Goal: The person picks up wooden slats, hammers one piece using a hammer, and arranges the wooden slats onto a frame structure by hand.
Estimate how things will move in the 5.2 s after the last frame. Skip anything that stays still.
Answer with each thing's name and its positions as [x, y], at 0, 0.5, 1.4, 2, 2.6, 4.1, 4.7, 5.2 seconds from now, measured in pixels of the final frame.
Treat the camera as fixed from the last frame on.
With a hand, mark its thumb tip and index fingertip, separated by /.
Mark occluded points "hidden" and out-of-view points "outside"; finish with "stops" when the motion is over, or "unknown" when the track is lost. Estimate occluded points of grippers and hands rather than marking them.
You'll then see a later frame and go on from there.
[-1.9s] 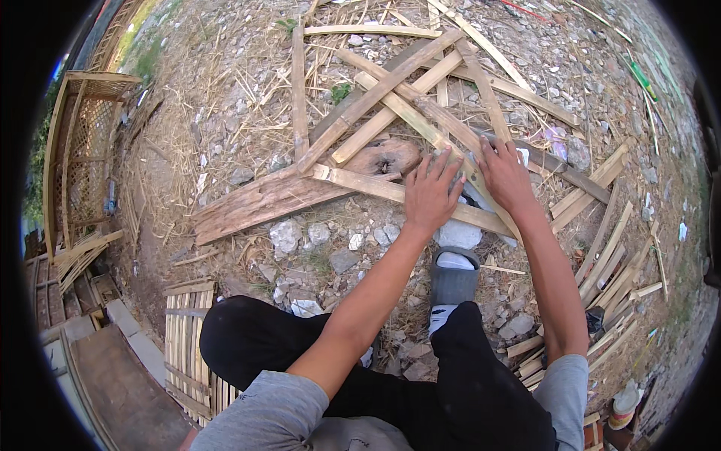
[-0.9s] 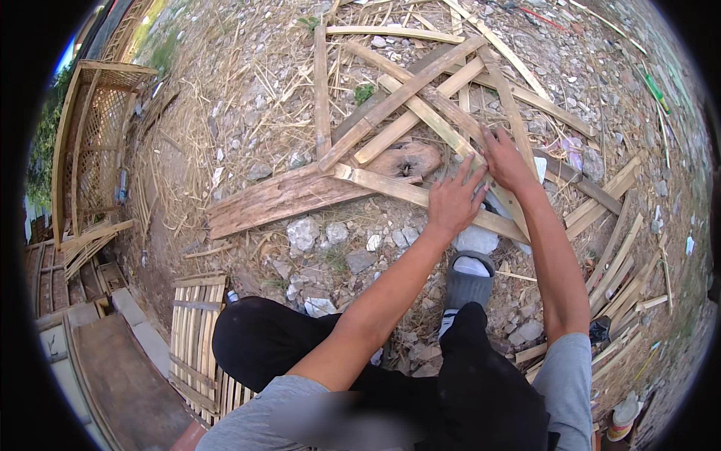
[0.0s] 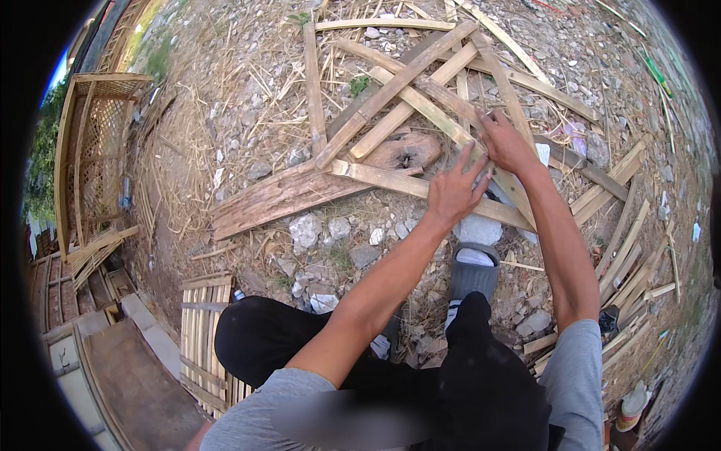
long weathered brown wooden slat: [442, 96] [442, 94] [468, 109] [529, 156] [580, 189] [588, 197] [580, 200] [569, 202]
pale greenish wooden slat: [456, 133] [460, 136] [466, 144] [461, 145] [486, 151] [486, 151] [500, 154] [498, 154]
left hand: [487, 178]/[485, 159] [487, 180]/[486, 160] [486, 174]/[486, 156] [485, 179]/[484, 160] [456, 165]/[450, 153] [476, 165]/[471, 153] [426, 138]/[432, 116] [433, 144]/[430, 119]
right hand: [486, 135]/[478, 111] [484, 130]/[475, 105] [524, 164]/[516, 139] [599, 254]/[601, 228] [569, 311]/[579, 306] [550, 317]/[557, 313] [541, 313]/[548, 311] [536, 313]/[544, 310]

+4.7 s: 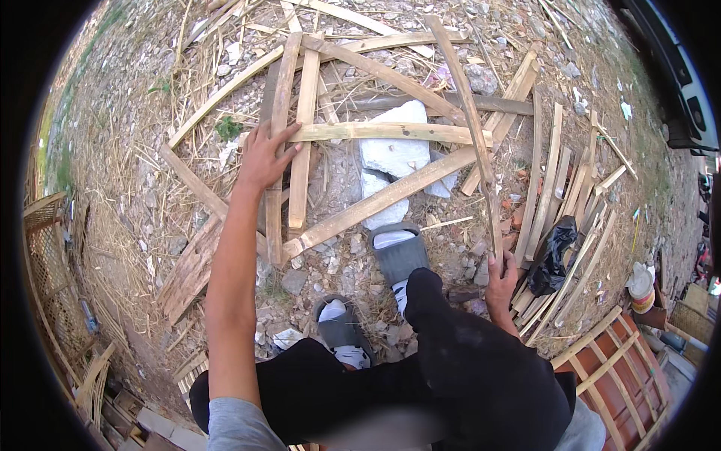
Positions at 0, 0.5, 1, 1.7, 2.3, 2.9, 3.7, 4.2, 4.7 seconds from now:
long weathered brown wooden slat: [478, 135] [467, 143] [467, 145] [431, 142] [475, 78] [465, 75] stops
left hand: [299, 148]/[297, 125] [307, 151]/[297, 129] [305, 148]/[299, 128] [308, 153]/[302, 129] [310, 150]/[303, 128] [309, 151]/[304, 128] [319, 148]/[311, 129] [266, 128]/[235, 133] [259, 137]/[237, 145]
right hand: [490, 258]/[497, 251] [486, 259]/[493, 253] [485, 261]/[491, 255] [481, 248]/[495, 239] [510, 138]/[526, 128] [475, 150]/[477, 129] [479, 152]/[486, 132] [483, 140]/[503, 134] [482, 142]/[498, 135]

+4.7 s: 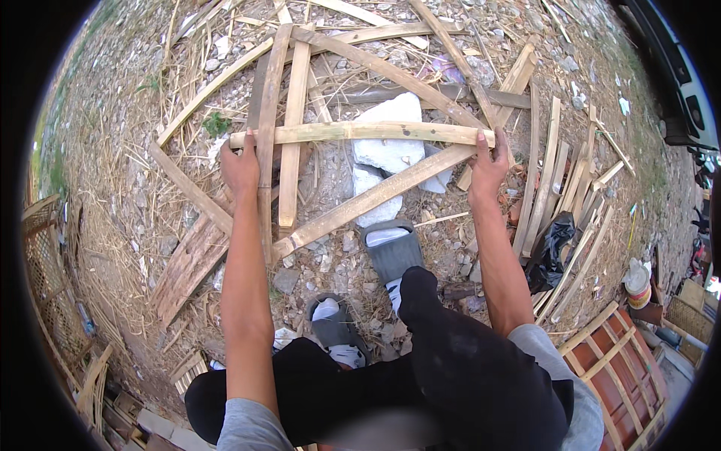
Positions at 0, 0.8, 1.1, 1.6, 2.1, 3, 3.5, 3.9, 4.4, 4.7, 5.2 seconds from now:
pale greenish wooden slat: [363, 131] [363, 130] [364, 129] [367, 127] [366, 129] [362, 123] [341, 150] [335, 153] [330, 156] [329, 155] [334, 152]
diamond-shaped wooden frame: [282, 144] [282, 144] [282, 144] [282, 144] [280, 145] [268, 154] [258, 200] [260, 210] stops
left hand: [250, 131]/[228, 140] [281, 162]/[230, 131] [276, 161]/[228, 129] [276, 161]/[230, 129] [277, 161]/[231, 130] [269, 176]/[227, 148] [273, 223]/[227, 209] [274, 228]/[225, 225] stops
right hand: [481, 136]/[496, 129] [485, 137]/[493, 129] [494, 137]/[494, 127] [500, 137]/[497, 123] [501, 138]/[497, 126] [502, 114]/[497, 103] [472, 95]/[466, 85] [460, 90]/[454, 82] [459, 87]/[455, 82] [458, 89]/[455, 85] [457, 89]/[456, 89]

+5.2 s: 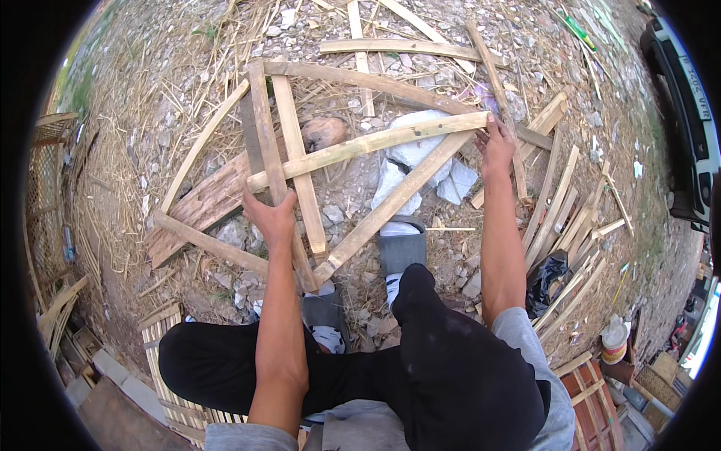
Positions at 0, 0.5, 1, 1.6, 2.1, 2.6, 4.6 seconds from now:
pale greenish wooden slat: [370, 142] [364, 144] [367, 143] [372, 140] [370, 142] [373, 140] [391, 136]
diamond-shaped wooden frame: [287, 177] [286, 178] [286, 179] [289, 177] [286, 179] [287, 176] [303, 180]
left hand: [291, 192]/[244, 183] [294, 193]/[248, 184] [295, 193]/[249, 181] [292, 191]/[249, 179] [292, 194]/[253, 182] [295, 189]/[258, 180] [189, 245]/[183, 218]
right hand: [491, 116]/[490, 116] [492, 117]/[493, 118] [497, 115]/[498, 116] [495, 114]/[494, 113] [492, 114]/[491, 106] [495, 115]/[492, 114] [522, 146]/[525, 138]

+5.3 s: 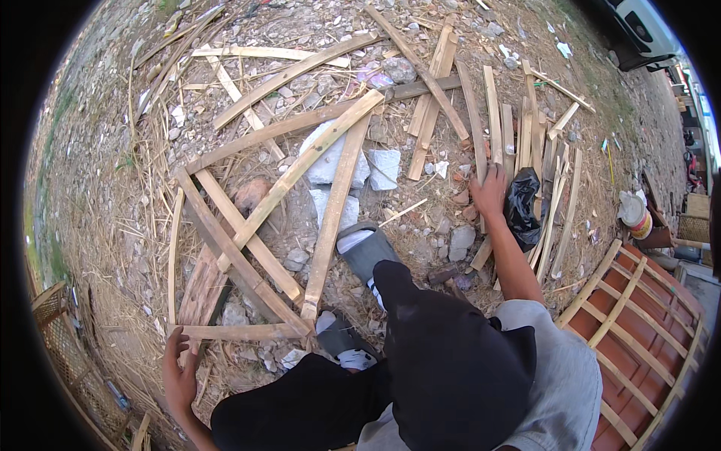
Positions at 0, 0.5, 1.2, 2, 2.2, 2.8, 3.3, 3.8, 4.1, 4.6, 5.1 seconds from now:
short wide tan wooden slat: [474, 118] [474, 118] [474, 118] [474, 118] [474, 118] [474, 118] [474, 118] [474, 118] [478, 127] [479, 145] [481, 143]
narrow pale wooden slat: [552, 214] [552, 214] [552, 214] [552, 214] [552, 214] [536, 232] [537, 235] [554, 229] stops
left hand: [193, 351]/[180, 328] [198, 366]/[177, 337] [194, 349]/[182, 322] [192, 347]/[179, 325] [192, 351]/[179, 329] [193, 354]/[180, 333] [192, 346]/[180, 324] [196, 339]/[179, 317] [197, 348]/[182, 329] [198, 345]/[183, 326] [200, 351]/[185, 331]
right hand: [474, 176]/[489, 161] [468, 217]/[488, 194] [511, 294]/[527, 284] [523, 289]/[536, 285] [519, 277]/[534, 271] [511, 265]/[527, 261] [510, 269]/[522, 263] [468, 220]/[479, 202] [476, 198]/[482, 184] [483, 184]/[472, 180] [472, 183]/[473, 171]

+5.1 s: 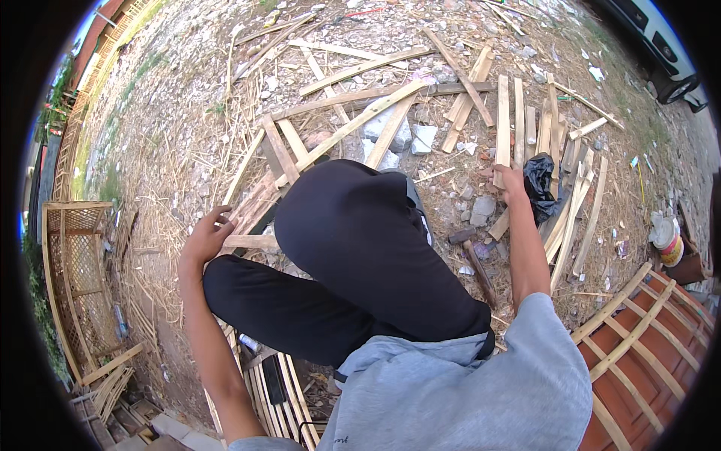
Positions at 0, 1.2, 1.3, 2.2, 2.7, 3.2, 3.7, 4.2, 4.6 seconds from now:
long weathered brown wooden slat: [463, 77] [459, 72] [474, 75] [372, 35] [251, 158] [220, 224] [229, 222] [233, 219] [244, 214]
short wide tan wooden slat: [502, 130] [496, 116] [496, 116] [496, 116] [496, 116] [496, 116] [496, 116] hidden hidden
left hand: [233, 223]/[228, 209] [244, 200]/[238, 185] [243, 200]/[238, 185] [249, 192]/[241, 150] [197, 217]/[185, 200] [193, 272]/[179, 268] [194, 270]/[188, 263] [210, 253]/[199, 248] [222, 241]/[211, 236]
right hand: [494, 162]/[498, 157] [477, 124]/[487, 116] [477, 121]/[478, 118] [458, 87]/[459, 69] [346, 107]/[330, 94] [381, 101]/[353, 88] [412, 126]/[391, 116] [420, 136]/[406, 127] [418, 139]/[405, 131]

